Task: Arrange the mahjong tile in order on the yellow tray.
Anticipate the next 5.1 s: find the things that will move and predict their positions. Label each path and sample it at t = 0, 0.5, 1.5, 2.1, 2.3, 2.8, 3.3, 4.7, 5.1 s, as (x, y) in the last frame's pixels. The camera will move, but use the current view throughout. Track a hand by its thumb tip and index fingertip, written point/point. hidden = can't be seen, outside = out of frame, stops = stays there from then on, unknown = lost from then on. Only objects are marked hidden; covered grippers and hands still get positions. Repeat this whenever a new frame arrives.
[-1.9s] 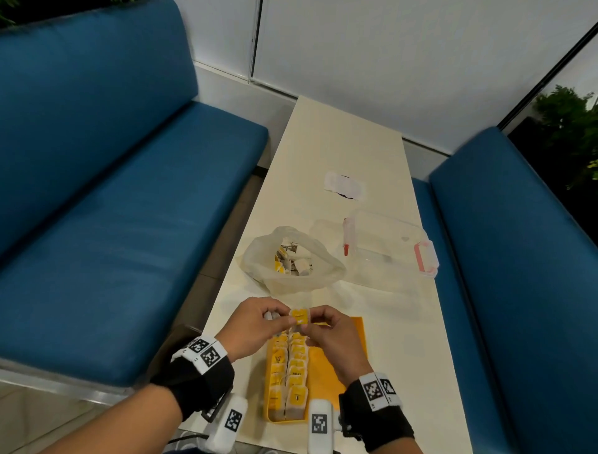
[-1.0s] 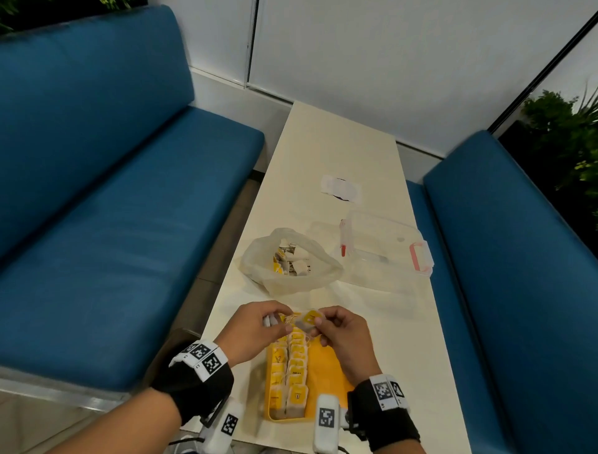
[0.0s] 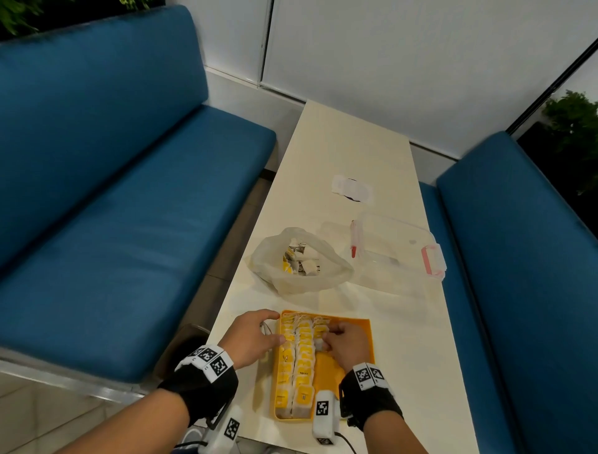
yellow and white tile packet: hidden hidden (296, 318) (305, 320) (309, 317) (310, 314) (320, 322) (322, 346) (321, 347)
left hand: (285, 334)/(279, 310) (281, 322)/(278, 318) (295, 314)/(302, 316) (293, 313)/(296, 309) (299, 321)/(300, 313) (302, 317)/(302, 314) (290, 303)/(290, 303) (284, 333)/(279, 327) (278, 326)/(274, 324)
right hand: (326, 335)/(324, 331) (332, 335)/(330, 336) (301, 320)/(304, 309) (309, 320)/(310, 312) (313, 319)/(315, 316) (312, 314)/(311, 310) (325, 320)/(326, 319) (329, 347)/(329, 344) (329, 337)/(331, 337)

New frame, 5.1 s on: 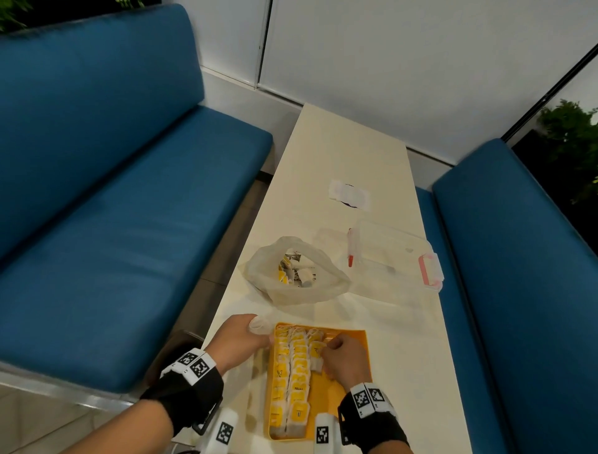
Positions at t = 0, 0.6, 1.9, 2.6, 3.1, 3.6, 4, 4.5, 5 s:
yellow and white tile packet: hidden (292, 327) (328, 350) (319, 360) (317, 354) (317, 364) (317, 364) (317, 364) hidden
yellow and white tile packet: hidden hidden (278, 327) (283, 333) (281, 333) (297, 341) (306, 336) (319, 339) (318, 376)
left hand: (272, 339)/(269, 336) (285, 326)/(290, 326) (275, 330)/(281, 330) (283, 333)/(284, 334) (281, 334)/(286, 336) (292, 341)/(300, 331) (305, 338)/(307, 334) (298, 328)/(295, 320) (280, 345)/(275, 322)
right hand: (324, 349)/(327, 349) (300, 326)/(303, 318) (332, 352)/(334, 350) (320, 374)/(323, 360) (317, 363)/(321, 349) (308, 345)/(299, 324) (309, 333)/(308, 330) (323, 338)/(328, 338) (319, 376)/(326, 370)

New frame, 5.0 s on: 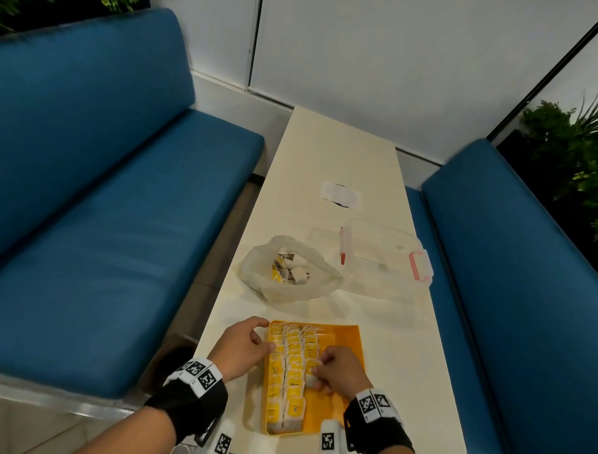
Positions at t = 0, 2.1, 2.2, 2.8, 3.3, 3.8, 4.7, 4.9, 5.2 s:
bunch of yellow and white tile packets: hidden hidden hidden hidden hidden (291, 275) (281, 333) (280, 336) (281, 338)
left hand: (275, 342)/(270, 320) (273, 287)/(271, 280) (277, 284)/(282, 275) unknown
right hand: (314, 372)/(321, 366) (310, 274)/(307, 277) (315, 277)/(312, 278) (321, 276)/(315, 278) (327, 275)/(322, 278) (333, 269)/(329, 273) (292, 338)/(284, 326) (292, 336)/(287, 333) (296, 335)/(298, 333)

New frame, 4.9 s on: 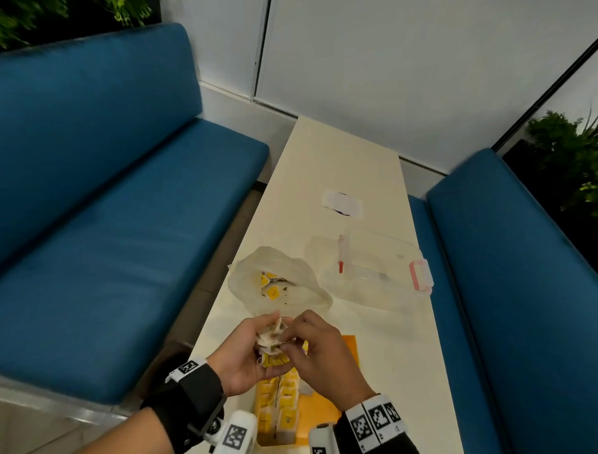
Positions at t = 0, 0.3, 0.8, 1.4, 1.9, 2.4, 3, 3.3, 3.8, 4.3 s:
bunch of yellow and white tile packets: (272, 344) (274, 346) (261, 344) (259, 350) (263, 353) (263, 352) (265, 350) (273, 350) (265, 351) (268, 343)
yellow and white tile packet: hidden hidden (302, 331) (312, 381) (307, 390) stops
yellow and white tile packet: hidden hidden hidden hidden hidden hidden hidden hidden (273, 339) (286, 331)
left hand: (284, 316)/(300, 325) (286, 325)/(295, 330) (272, 321)/(279, 325) (269, 327)/(276, 331) (274, 330)/(280, 337) (273, 329)/(280, 335) (275, 328)/(282, 339) (281, 328)/(290, 337) (280, 321)/(288, 329) (277, 318)/(283, 325)
right hand: (284, 344)/(279, 341) (288, 344)/(290, 342) (312, 330)/(314, 331) (323, 372)/(324, 373) (312, 384)/(314, 384) (314, 378)/(312, 377) (316, 363)/(317, 360) (288, 342)/(282, 329) (273, 339)/(276, 336) (290, 333)/(292, 331)

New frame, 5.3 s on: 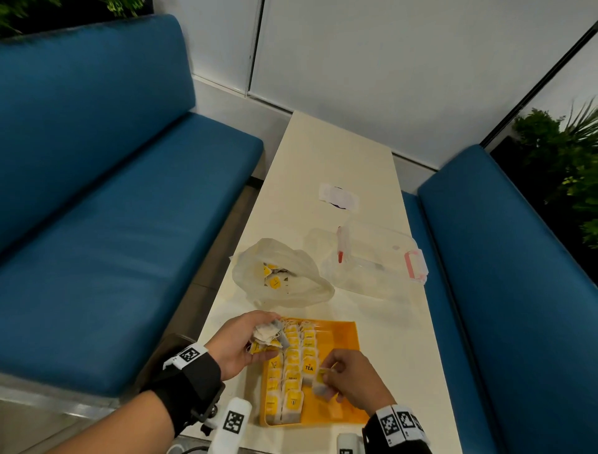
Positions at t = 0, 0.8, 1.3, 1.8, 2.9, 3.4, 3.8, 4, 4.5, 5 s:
bunch of yellow and white tile packets: (268, 337) (269, 337) (269, 333) (269, 332) (271, 332) (272, 331) (272, 330) (272, 330) (273, 324) (275, 322)
yellow and white tile packet: (323, 383) (311, 384) (309, 381) (309, 377) (309, 377) hidden hidden hidden hidden hidden
yellow and white tile packet: hidden hidden hidden (280, 330) (320, 350) (310, 389) (308, 384) (310, 382) (311, 375) (311, 375)
yellow and white tile packet: hidden hidden hidden hidden hidden hidden hidden hidden (283, 319) (298, 299)
left hand: (275, 317)/(281, 321) (277, 317)/(283, 325) (268, 306)/(281, 322) (278, 298)/(295, 316) (273, 324)/(285, 315) (274, 324)/(286, 316) (274, 323)/(286, 315) (274, 320)/(286, 314) (276, 309)/(290, 309) (279, 308)/(291, 311)
right hand: (328, 376)/(324, 373) (319, 380)/(321, 373) (318, 373)/(319, 364) (278, 332)/(280, 319) (325, 346)/(327, 347) (313, 389)/(317, 385) (311, 380)/(314, 377) (311, 370)/(316, 364) (289, 325)/(283, 321) (304, 299)/(301, 292)

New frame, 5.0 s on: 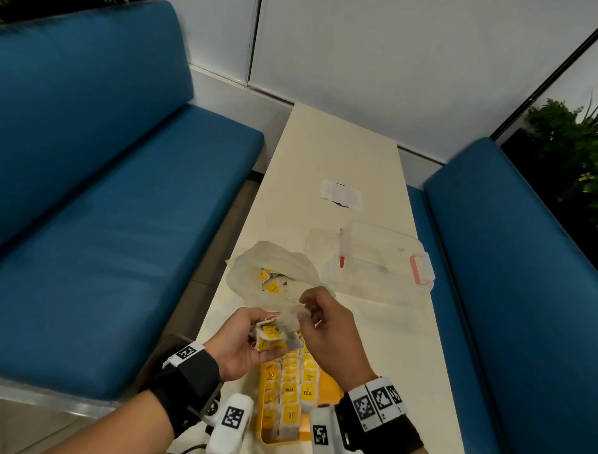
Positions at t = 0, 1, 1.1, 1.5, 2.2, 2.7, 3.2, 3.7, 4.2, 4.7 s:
yellow and white tile packet: (295, 315) (329, 334) (334, 333) (324, 377) (310, 403) (308, 403) (309, 408) stops
yellow and white tile packet: hidden hidden hidden hidden hidden hidden (296, 346) (294, 352) (298, 354) (314, 364)
right hand: (302, 313)/(299, 306) (335, 331)/(337, 332) (335, 333)/(341, 335) (328, 365)/(328, 366) (311, 398)/(320, 393) (309, 408)/(309, 405) (296, 346)/(300, 328) (302, 346)/(293, 331) (290, 357)/(285, 346) (317, 361)/(312, 355)

